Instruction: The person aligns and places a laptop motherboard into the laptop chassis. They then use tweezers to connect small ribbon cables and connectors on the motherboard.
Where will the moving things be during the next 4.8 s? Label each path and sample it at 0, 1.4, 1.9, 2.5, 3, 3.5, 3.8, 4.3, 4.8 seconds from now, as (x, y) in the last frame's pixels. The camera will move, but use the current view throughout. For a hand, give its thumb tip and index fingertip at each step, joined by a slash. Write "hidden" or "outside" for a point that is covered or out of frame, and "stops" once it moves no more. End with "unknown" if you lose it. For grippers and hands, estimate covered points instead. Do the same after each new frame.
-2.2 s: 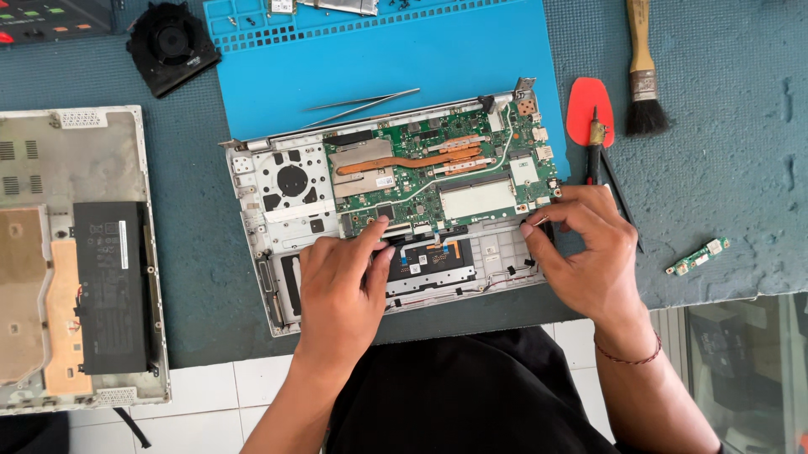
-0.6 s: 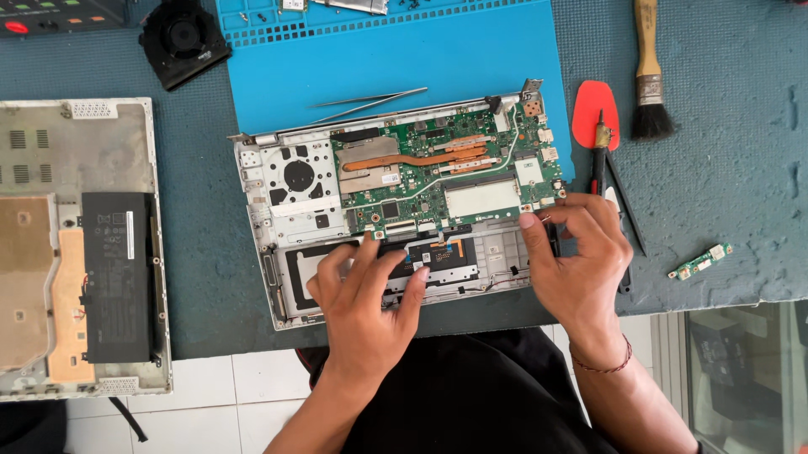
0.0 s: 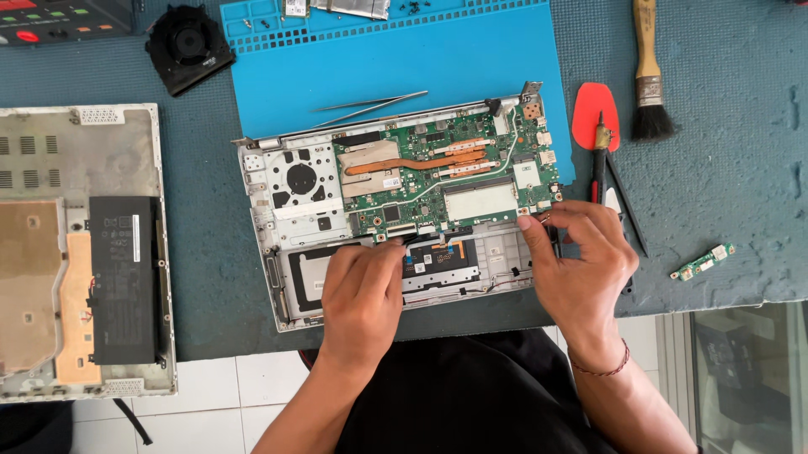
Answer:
left hand: (400, 254)/(406, 253) (426, 251)/(414, 237) (424, 237)/(412, 223) (423, 239)/(411, 224) (422, 239)/(412, 223) (421, 240)/(411, 225) stops
right hand: (526, 221)/(545, 231) (522, 217)/(544, 229) (537, 225)/(543, 234) (542, 222)/(547, 229) (558, 216)/(578, 208) (662, 200)/(664, 196) (643, 229)/(643, 217) (648, 236)/(643, 232) (671, 236)/(672, 240)

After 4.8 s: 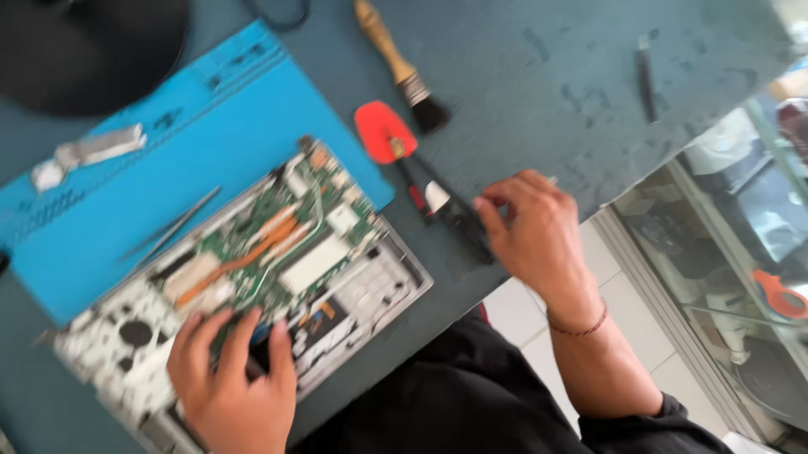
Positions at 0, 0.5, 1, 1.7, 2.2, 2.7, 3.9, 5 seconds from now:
green laptop motherboard: (273, 252) (269, 252) (247, 262) (237, 270) (246, 268) (246, 269) (250, 262) (251, 261)
silver metal tweezers: (174, 226) (174, 226) (174, 226) (157, 232) (354, 295) (343, 300) (328, 297) (325, 296)
left hand: (279, 332)/(260, 323) (274, 329)/(260, 321) (261, 336)/(244, 329) (254, 341)/(239, 333) (263, 336)/(244, 331) (261, 336)/(245, 328) stops
right hand: (481, 206)/(484, 208) (411, 288)/(421, 287) (271, 326)/(280, 317) (184, 226)/(173, 224) (369, 308)/(356, 295) (365, 304)/(354, 297) (346, 297)/(336, 296) (346, 298)/(336, 301)

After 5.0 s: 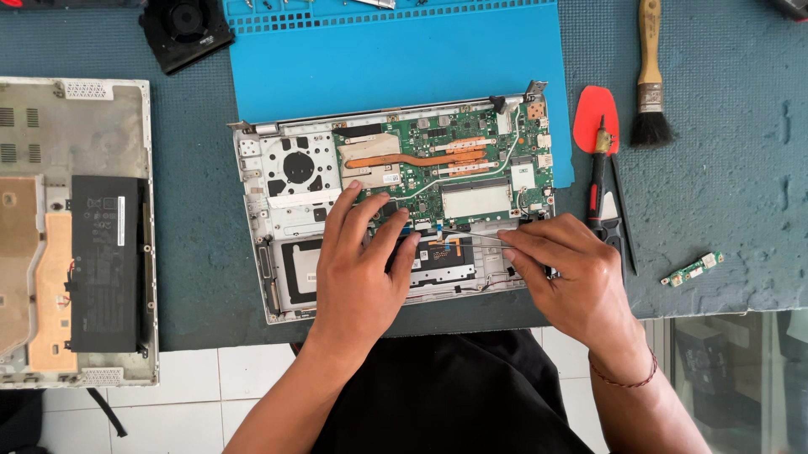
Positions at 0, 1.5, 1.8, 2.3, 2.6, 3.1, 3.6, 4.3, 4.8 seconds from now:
silver metal tweezers: (490, 237) (594, 166) (573, 131) (563, 154) (565, 152) (569, 95) (567, 97) (563, 102) (556, 103)
left hand: (415, 239)/(408, 220) (428, 207)/(401, 159) (401, 203)/(369, 161) (406, 213)/(378, 174) (411, 214)/(384, 176) (470, 208)/(448, 157) (504, 227)/(507, 157) (505, 211)/(517, 175) (506, 213)/(513, 180)
right hand: (510, 250)/(502, 247) (575, 187)/(571, 188) (545, 167)/(591, 189) (543, 182)/(550, 178) (537, 183)/(558, 182) (547, 138)/(554, 143) (545, 134)/(554, 142) (546, 136)/(560, 162) (548, 138)/(542, 110)

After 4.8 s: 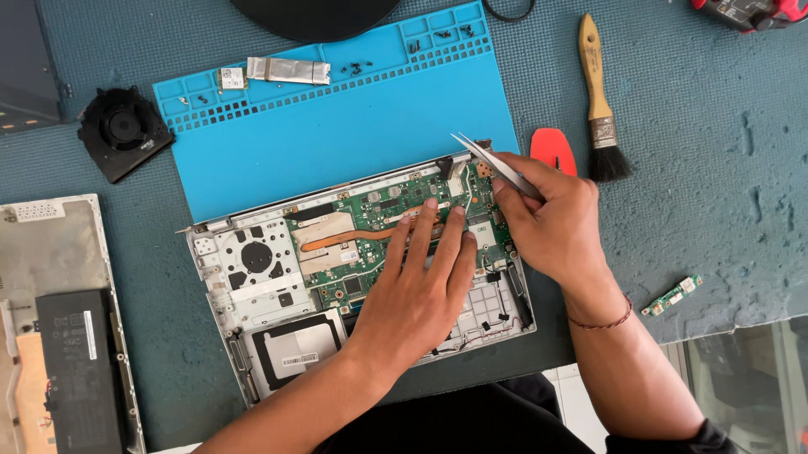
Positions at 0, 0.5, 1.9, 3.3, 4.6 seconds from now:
silver metal tweezers: (500, 166) (500, 161) (547, 289) (556, 277) (602, 276)
left hand: (468, 278)/(470, 244) (470, 281)/(474, 243) (467, 285)/(479, 255) (466, 285)/(475, 259) (460, 289)/(466, 270)
right hand: (502, 193)/(492, 165) (500, 189)/(498, 176) (562, 312)/(556, 289) (556, 295)/(546, 277) (610, 294)/(606, 273)

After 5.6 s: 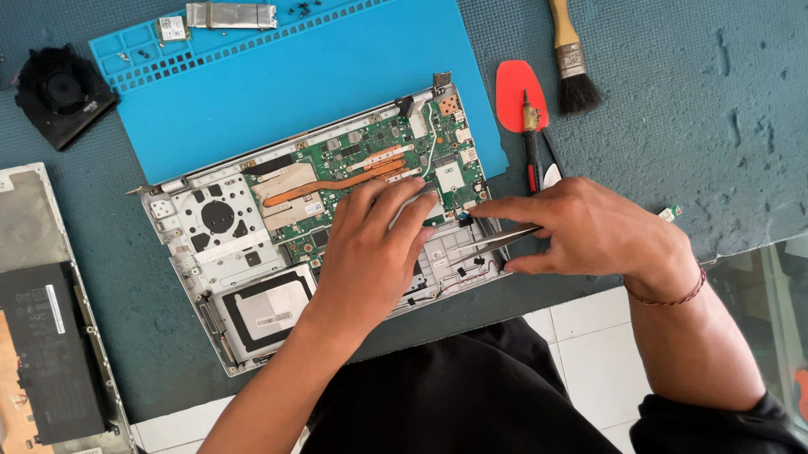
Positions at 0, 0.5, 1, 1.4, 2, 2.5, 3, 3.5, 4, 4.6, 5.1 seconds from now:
silver metal tweezers: (502, 240) (496, 229) (494, 229) (545, 200) (524, 212) (535, 194) (522, 169) (496, 192) (501, 194) (521, 191) (484, 214)
left hand: (431, 236)/(433, 204) (429, 235)/(432, 204) (433, 239)/(428, 209) (474, 281)/(452, 273) (503, 273)/(485, 232) (500, 277)/(480, 236) (297, 267)/(274, 249) (312, 285)/(285, 256) (294, 267)/(277, 284) (311, 264)/(292, 279) (296, 264)/(277, 292)
right hand: (515, 275)/(478, 221) (516, 283)/(492, 216) (512, 280)/(484, 215) (532, 225)/(529, 219) (499, 237)/(502, 222) (520, 233)/(526, 223) (510, 188)/(526, 218) (486, 213)/(484, 186) (485, 221)/(478, 203) (512, 215)/(505, 186) (507, 233)/(491, 193)

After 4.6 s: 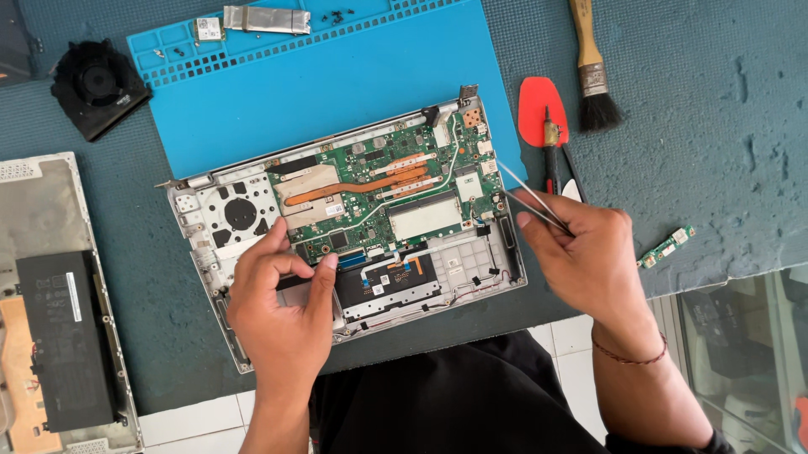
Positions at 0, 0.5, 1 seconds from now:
silver metal tweezers: (538, 204) (500, 224) (513, 215)
left hand: (329, 265)/(310, 279) (315, 264)/(296, 290) (316, 261)/(294, 297)
right hand: (528, 227)/(522, 199) (521, 245)/(507, 205) (522, 228)/(510, 205)

